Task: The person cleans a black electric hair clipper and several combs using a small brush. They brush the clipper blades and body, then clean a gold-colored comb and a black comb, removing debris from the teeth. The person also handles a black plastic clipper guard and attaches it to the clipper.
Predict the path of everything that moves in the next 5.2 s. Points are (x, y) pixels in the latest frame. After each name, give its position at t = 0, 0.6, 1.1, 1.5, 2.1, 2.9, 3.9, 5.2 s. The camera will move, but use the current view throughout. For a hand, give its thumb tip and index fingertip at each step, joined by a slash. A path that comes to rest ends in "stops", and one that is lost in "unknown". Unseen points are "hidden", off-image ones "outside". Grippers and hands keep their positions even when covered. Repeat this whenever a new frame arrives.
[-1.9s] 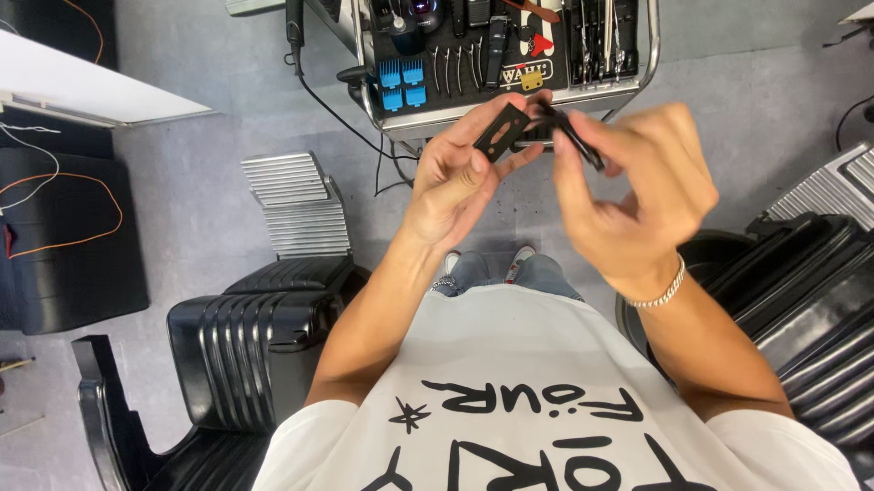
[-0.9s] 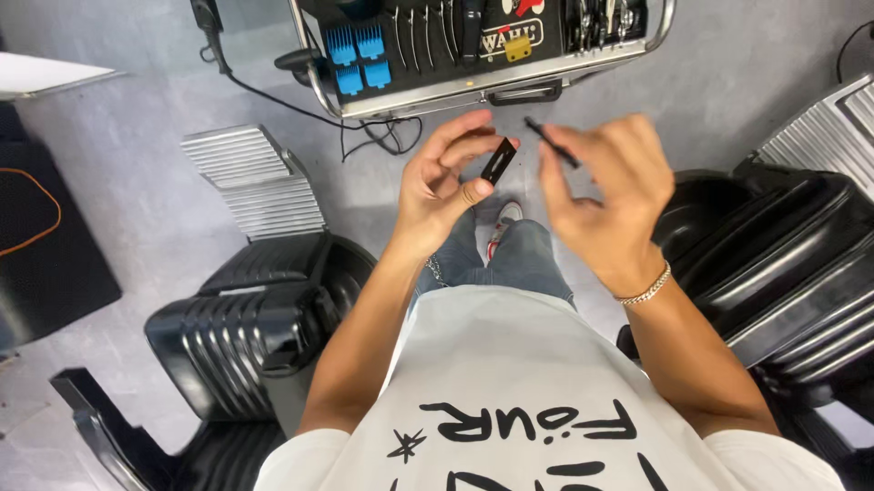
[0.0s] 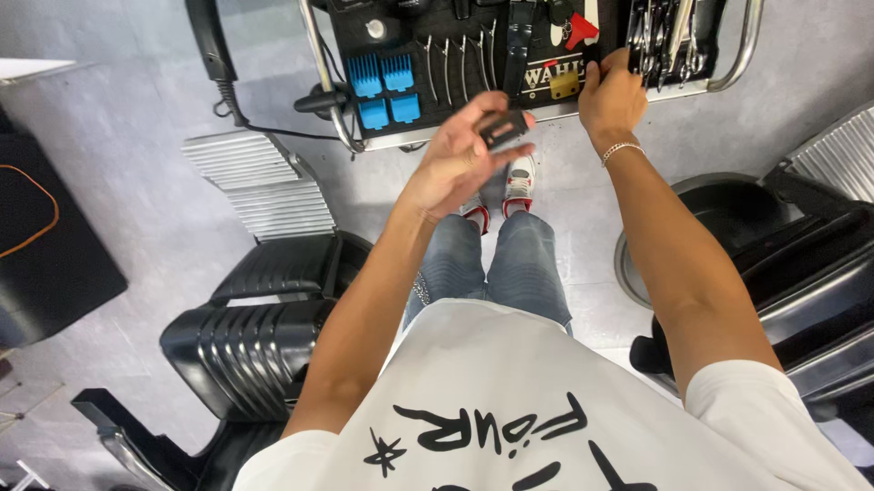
small black clipper cutter blade: (504, 130) (531, 122) (533, 118) (562, 109) (616, 87) (637, 104) (421, 427) (395, 395)
black electric hair clipper: (518, 48) (518, 48) (518, 48) (518, 48) (495, 34) (537, 139) (431, 322) (389, 373)
left hand: (482, 143)/(503, 106) (522, 139)/(519, 128) (530, 134)/(529, 124) (512, 103)/(505, 112) (510, 43)/(470, 25) (552, 169)/(544, 120) (478, 373)/(398, 306) (401, 432)/(388, 354)
right hand: (590, 63)/(604, 70) (530, 140)/(529, 109) (533, 134)/(532, 112) (566, 123)/(557, 101) (613, 102)/(614, 73) (633, 131)/(634, 92) (417, 429)/(443, 433) (396, 487)/(405, 474)

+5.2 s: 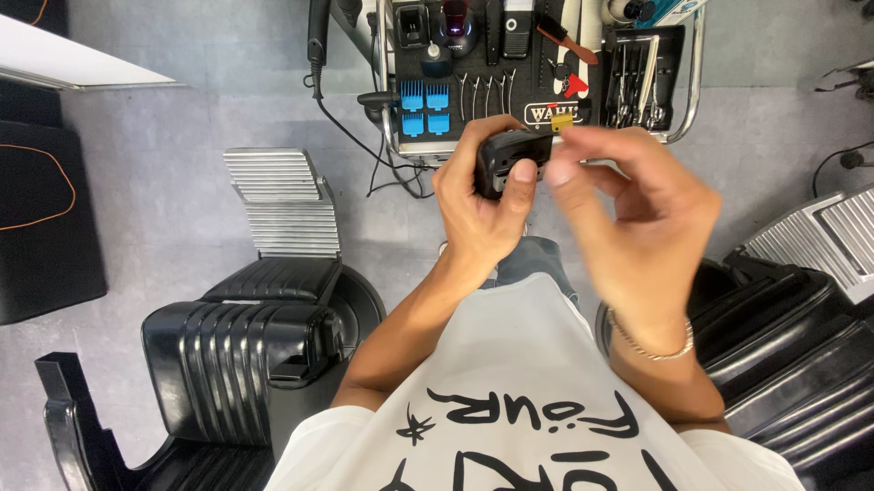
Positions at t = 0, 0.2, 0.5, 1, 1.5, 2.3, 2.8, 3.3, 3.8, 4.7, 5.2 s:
small black clipper cutter blade: (527, 150) (531, 159) (534, 166) (540, 163) (540, 159) (541, 172) (542, 166) (550, 172) (632, 77) hidden hidden
black electric hair clipper: (508, 164) (515, 172) (516, 180) (522, 182) (533, 184) (520, 184) (512, 177) (520, 168) (517, 123) (499, 86) (590, 108)
left hand: (540, 158)/(520, 130) (542, 171)/(531, 145) (547, 180)/(540, 155) (545, 177)/(545, 161) (528, 160)/(550, 154) (550, 188)/(540, 150) (549, 172)/(527, 140) (575, 171)/(524, 128) (551, 137)/(514, 95) (543, 97)/(499, 72) (546, 69)/(610, 79)
right hand: (548, 169)/(568, 135) (558, 162)/(567, 150) (563, 169)/(574, 170) (568, 168)/(580, 169) (563, 164)/(577, 167) (571, 170)/(581, 153) (566, 175)/(573, 151) (526, 190)/(577, 153) (617, 109)/(636, 84) (524, 108)/(534, 93) (629, 191)/(633, 169)

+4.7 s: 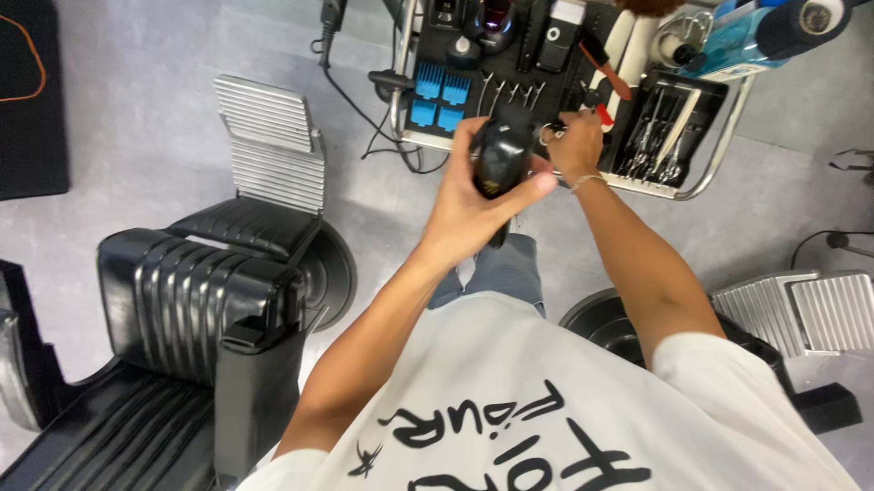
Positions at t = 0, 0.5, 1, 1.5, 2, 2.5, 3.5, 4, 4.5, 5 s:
black electric hair clipper: (501, 164) (571, 231) (609, 422) (597, 470) (594, 477) (597, 420) (648, 277) (637, 231) (621, 238) (560, 256)
left hand: (544, 183)/(510, 135) (540, 198)/(605, 216) (586, 388)/(625, 378) (569, 469)/(611, 405) outside/(579, 406) (583, 438)/(589, 330) (612, 286)/(658, 225) (624, 297)/(619, 192) (605, 307)/(600, 199) (552, 310)/(588, 204)
right hand: (544, 129)/(559, 116) (592, 313)/(604, 291) (573, 472)/(626, 457) outside/(625, 488) outside/(622, 473) (571, 466)/(617, 442) (576, 346)/(635, 339) (571, 308)/(620, 288) (558, 315)/(600, 284) (520, 343)/(573, 320)

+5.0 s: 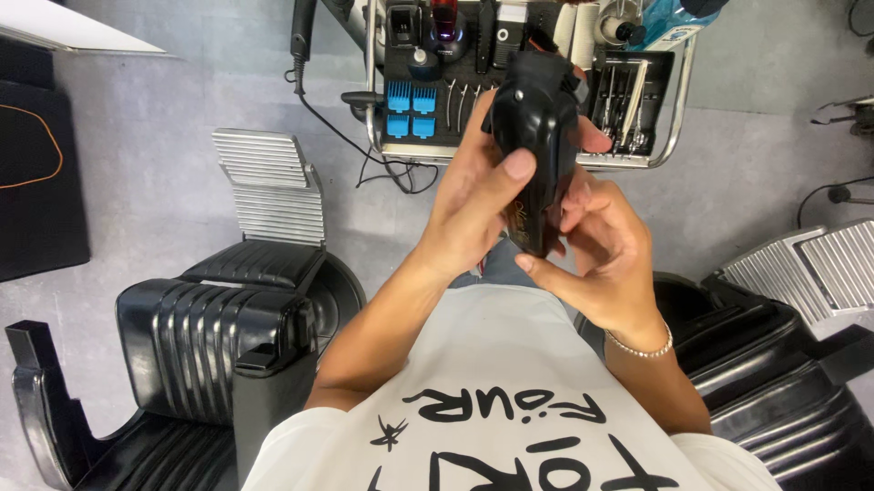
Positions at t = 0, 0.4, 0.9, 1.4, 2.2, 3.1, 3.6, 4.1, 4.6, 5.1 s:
small black clipper cutter blade: hidden hidden hidden hidden hidden hidden (494, 155) (474, 197) (494, 197) (516, 191)
black electric hair clipper: (537, 147) (509, 155) (510, 171) (532, 173) (470, 159) (478, 129) (473, 165) (458, 198) (476, 207) (499, 203)
left hand: (533, 163)/(548, 86) (530, 153)/(542, 118) (454, 143)/(550, 108) (502, 205)/(550, 117) (486, 146)/(477, 137) (502, 137)/(479, 102) (511, 181)/(475, 127) (487, 202)/(467, 167) (496, 206)/(496, 178) (506, 198)/(524, 182)
right hand: (524, 262)/(565, 218) (507, 240)/(531, 237) (502, 246)/(547, 207) (507, 234)/(564, 184) (524, 124)/(534, 116) (514, 78)/(523, 75) (479, 166)/(508, 147) (460, 205)/(486, 193) (514, 208)/(525, 187) (538, 200)/(549, 202)

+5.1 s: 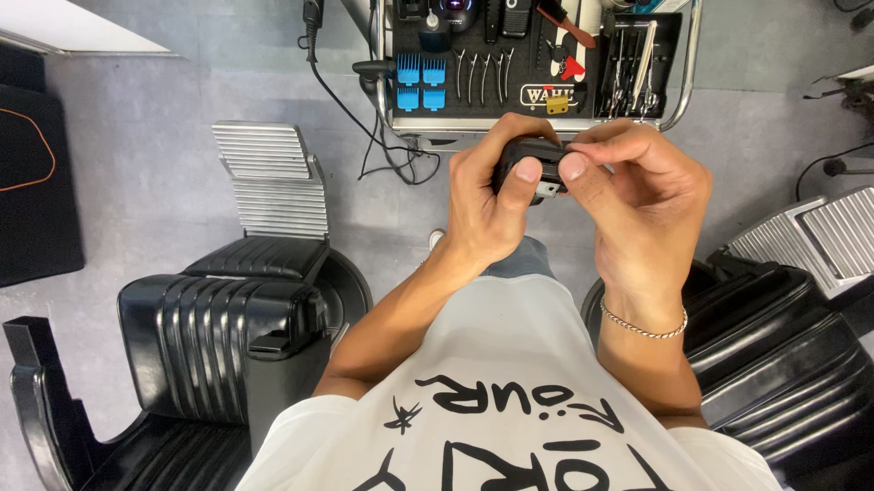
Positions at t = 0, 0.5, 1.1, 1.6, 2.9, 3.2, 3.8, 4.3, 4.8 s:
small black clipper cutter blade: (544, 154) (532, 141) (479, 97) (467, 90) (482, 85) (516, 85) (532, 127) hidden hidden
black electric hair clipper: (524, 169) (522, 161) (489, 125) (476, 117) (481, 121) (509, 112) (528, 164) (523, 175) (516, 173)
gold clipper comb blade: (557, 105) (557, 105) (557, 105) (557, 105) (571, 61) (577, 90) (565, 137) (549, 147) (547, 159)
left hand: (538, 159)/(549, 147) (537, 141)/(542, 135) (479, 86)/(497, 101) (463, 75)/(484, 95) (455, 78)/(492, 88) (512, 87)/(520, 87) (507, 125)/(544, 118) (514, 139)/(544, 128) (547, 172)/(552, 142)
right hand: (568, 164)/(582, 165) (554, 143)/(567, 139) (571, 95)/(573, 88) (541, 113)/(555, 96) (571, 68)/(572, 65) (577, 105)/(594, 66) (553, 161)/(585, 114) (542, 177)/(568, 131) (541, 186)/(564, 142)

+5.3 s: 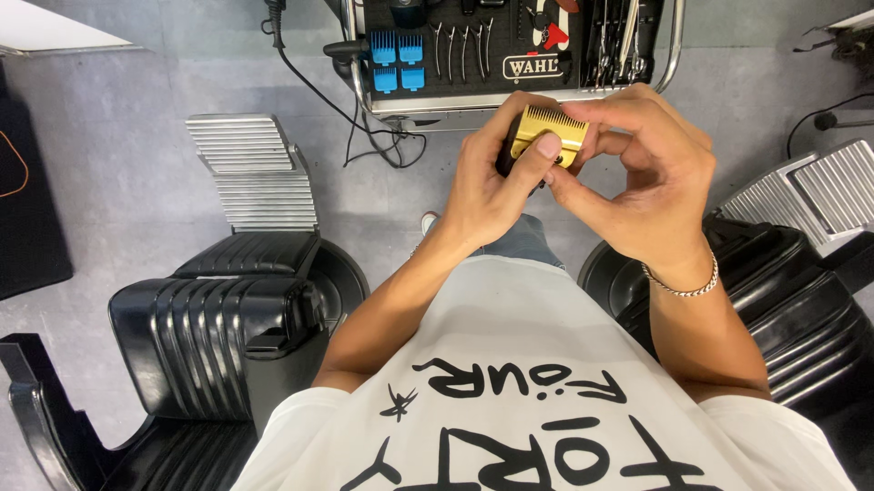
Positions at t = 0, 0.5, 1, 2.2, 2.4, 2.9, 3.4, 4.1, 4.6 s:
black electric hair clipper: (516, 153) (516, 153) (515, 153) (457, 137) (484, 120) (492, 97) (537, 108) (506, 133) (502, 130)
gold clipper comb blade: (549, 136) (548, 137) (547, 137) (440, 103) (470, 92) (480, 65) (537, 74) (524, 105) (527, 109)
tiny silver screw: hidden hidden hidden hidden hidden hidden (606, 70) (539, 126) (546, 123)
left hand: (551, 138)/(558, 118) (552, 137)/(556, 119) (554, 137)/(558, 117) (445, 92)/(456, 94) (476, 76)/(479, 84) (485, 47)/(490, 62) (541, 64)/(547, 61) (528, 102)/(530, 95) (534, 106)/(525, 91)
right hand: (548, 166)/(568, 113) (545, 170)/(567, 115) (548, 170)/(569, 118) (588, 88)/(584, 88) (538, 93)/(543, 88) (523, 75)/(525, 73) (608, 76)/(613, 69) (543, 135)/(552, 118) (552, 123)/(564, 115)

